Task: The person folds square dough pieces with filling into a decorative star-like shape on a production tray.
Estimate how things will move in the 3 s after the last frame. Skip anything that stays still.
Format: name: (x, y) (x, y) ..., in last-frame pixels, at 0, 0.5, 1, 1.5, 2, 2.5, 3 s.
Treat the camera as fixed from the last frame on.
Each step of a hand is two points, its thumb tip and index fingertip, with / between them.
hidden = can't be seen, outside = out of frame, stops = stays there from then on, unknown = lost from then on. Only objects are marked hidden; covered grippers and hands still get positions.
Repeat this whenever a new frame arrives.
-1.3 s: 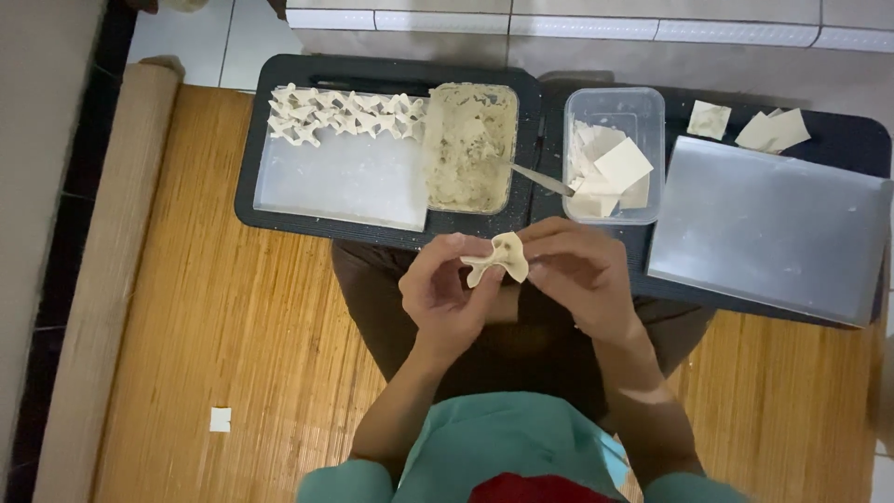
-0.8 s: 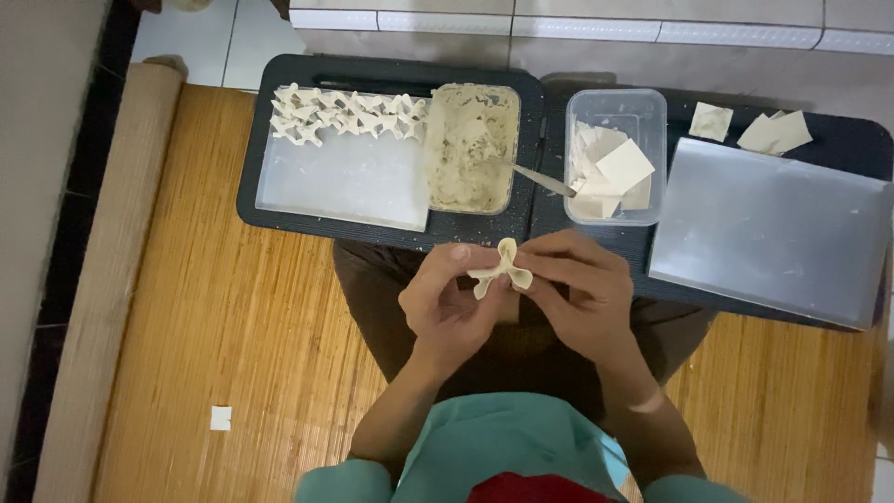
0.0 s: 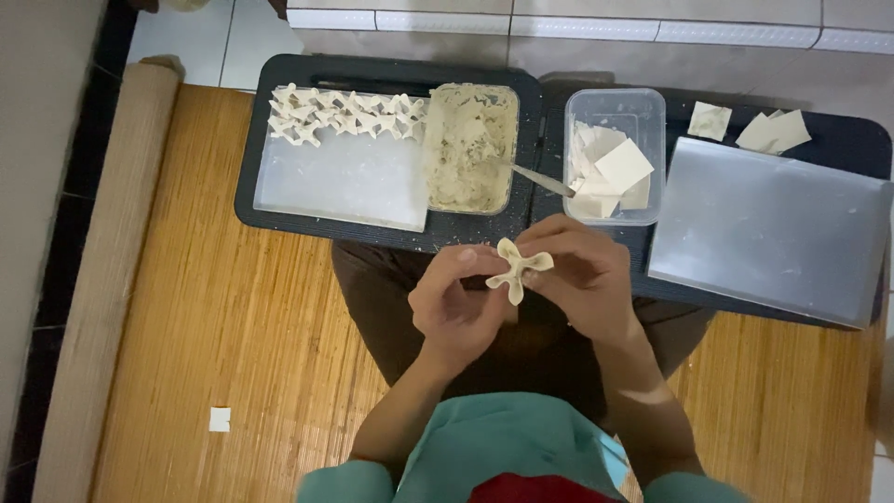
filled dough dumpling: (517, 267) (514, 269) (517, 276) (501, 261) (498, 262) (486, 255) (480, 253)
left hand: (510, 278)/(475, 251) (510, 277)/(472, 253) (493, 313)/(459, 245) (495, 265)/(463, 235) (494, 266)/(451, 245) (477, 268)/(448, 234) (472, 251)/(443, 206)
right hand: (517, 272)/(515, 250) (512, 267)/(512, 256) (513, 271)/(510, 253) (535, 245)/(521, 234) (498, 267)/(503, 248) (488, 255)/(489, 241) (489, 251)/(486, 243)

